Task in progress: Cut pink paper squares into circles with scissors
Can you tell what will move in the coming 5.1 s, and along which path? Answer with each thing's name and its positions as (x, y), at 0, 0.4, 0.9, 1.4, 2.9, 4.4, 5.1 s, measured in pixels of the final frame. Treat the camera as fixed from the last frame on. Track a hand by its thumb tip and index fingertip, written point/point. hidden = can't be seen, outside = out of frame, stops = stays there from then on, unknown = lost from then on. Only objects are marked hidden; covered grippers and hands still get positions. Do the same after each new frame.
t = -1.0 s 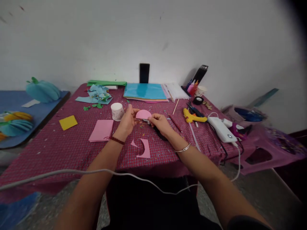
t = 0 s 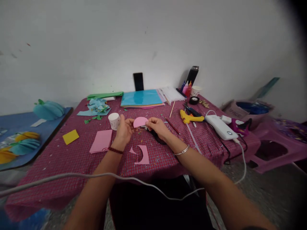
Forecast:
pink paper circle: (140, 122) (140, 121) (145, 124) (145, 121) (139, 137) (141, 139) (141, 139)
white paper cup: (114, 121) (114, 121) (114, 121) (114, 121) (116, 119) (122, 128) (116, 143)
left hand: (123, 113)/(135, 122) (120, 113)/(133, 121) (142, 126)/(142, 124) (140, 126)/(143, 123) (120, 119)/(112, 110) (125, 124)/(120, 117) (114, 153)/(114, 137)
right hand: (145, 123)/(149, 126) (145, 122)/(149, 125) (146, 121)/(146, 119) (146, 124)/(146, 126) (141, 134)/(140, 131) (149, 136)/(144, 140) (149, 136)/(145, 139)

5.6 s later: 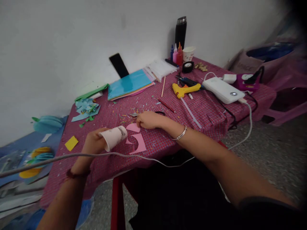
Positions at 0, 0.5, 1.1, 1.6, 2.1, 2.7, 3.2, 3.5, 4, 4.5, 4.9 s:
pink paper circle: (133, 128) (133, 128) (133, 128) (133, 128) (133, 128) (133, 128) (134, 128) (128, 122) (128, 120) (127, 116) (128, 113)
white paper cup: (118, 132) (127, 123) (131, 123) (131, 123) (130, 123) (125, 126) (138, 99) (142, 99) stops
right hand: (141, 124)/(139, 127) (140, 118)/(138, 120) (140, 119)/(138, 121) (141, 117)/(137, 119) (131, 125)/(134, 126) (130, 125)/(135, 127) (145, 106)/(140, 101) (135, 106)/(134, 105) (129, 123)/(130, 122) (130, 118)/(135, 117) (131, 111)/(135, 115)

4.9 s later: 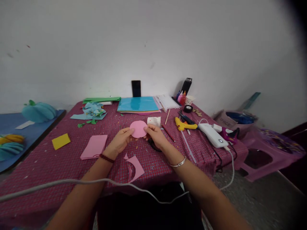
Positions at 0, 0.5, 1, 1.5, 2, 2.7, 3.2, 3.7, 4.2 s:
pink paper circle: (139, 129) (140, 131) (138, 131) (137, 130) (135, 127) (137, 130) (138, 133) (134, 134) (132, 135)
black scissors: (153, 144) (153, 144) (153, 144) (153, 144) (153, 144) (153, 144) (153, 144) (151, 140) (158, 140)
left hand: (136, 130)/(138, 132) (138, 136)/(138, 132) (138, 132)/(135, 135) (134, 129)/(131, 134) (137, 132)/(136, 131) (138, 132)/(134, 134) (139, 132)/(139, 133) (136, 130)/(136, 130) (134, 128)/(133, 130)
right hand: (143, 128)/(144, 133) (141, 132)/(143, 134) (142, 129)/(141, 135) (139, 135)/(142, 136) (140, 136)/(140, 133) (138, 136)/(141, 138) (136, 138)/(140, 140) (157, 144)/(154, 139) (159, 152)/(150, 131)

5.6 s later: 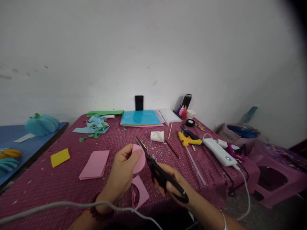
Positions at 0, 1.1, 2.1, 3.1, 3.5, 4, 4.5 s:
pink paper circle: (139, 160) (142, 160) (142, 163) (144, 165) (144, 165) (143, 166) (142, 158)
black scissors: (157, 171) (162, 173) (166, 173) (166, 175) (166, 175) (166, 176) (165, 160)
left hand: (142, 150)/(140, 156) (148, 151)/(145, 156) (149, 158)/(144, 162) (151, 160)/(149, 162) (150, 162)/(146, 165) (149, 163)/(146, 166) (142, 147)/(142, 154)
right hand: (169, 190)/(149, 168) (169, 189)/(153, 167) (176, 189)/(158, 169) (175, 189)/(160, 182) (176, 190)/(158, 177) (176, 192)/(159, 176) (171, 165)/(164, 156)

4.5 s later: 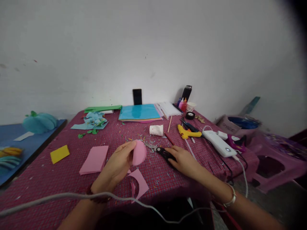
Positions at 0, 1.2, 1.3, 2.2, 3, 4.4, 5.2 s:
pink paper circle: (140, 153) (147, 149) (149, 150) (147, 147) (143, 145) (141, 147) (139, 154)
black scissors: (164, 153) (174, 150) stops
left hand: (139, 141)/(139, 148) (142, 142)/(153, 143) (141, 142)/(150, 140) (150, 154)/(148, 146) (141, 148)/(142, 142) (136, 151)/(135, 153) (92, 167)/(96, 157)
right hand: (170, 158)/(163, 149) (152, 154)/(146, 156) (150, 155)/(146, 156) (153, 148)/(153, 151) (146, 145)/(147, 145) (137, 143)/(142, 146) (134, 151)/(137, 153)

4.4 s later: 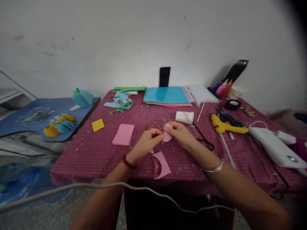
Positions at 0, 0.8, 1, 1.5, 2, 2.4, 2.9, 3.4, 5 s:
pink paper circle: (167, 132) (164, 138) (164, 138) (164, 139) (165, 139) (166, 136) (176, 133) (174, 137) hidden
pink paper square: (124, 134) (124, 134) (124, 134) (123, 135) (124, 131) (118, 120) (159, 121) (168, 119) (175, 116)
left hand: (163, 135)/(161, 137) (121, 140)/(124, 133) (119, 144)/(125, 132) (120, 146)/(125, 129) (119, 135)/(122, 131) (117, 122)/(115, 119) (156, 115)/(152, 119) (160, 123)/(161, 120) unknown
right hand: (164, 128)/(168, 131) (159, 135)/(162, 137) (159, 135)/(162, 137) (159, 135)/(162, 137) (160, 136)/(162, 137) (161, 133)/(161, 132) (176, 124)/(173, 128) (176, 130)/(171, 126) (186, 115)/(189, 120)

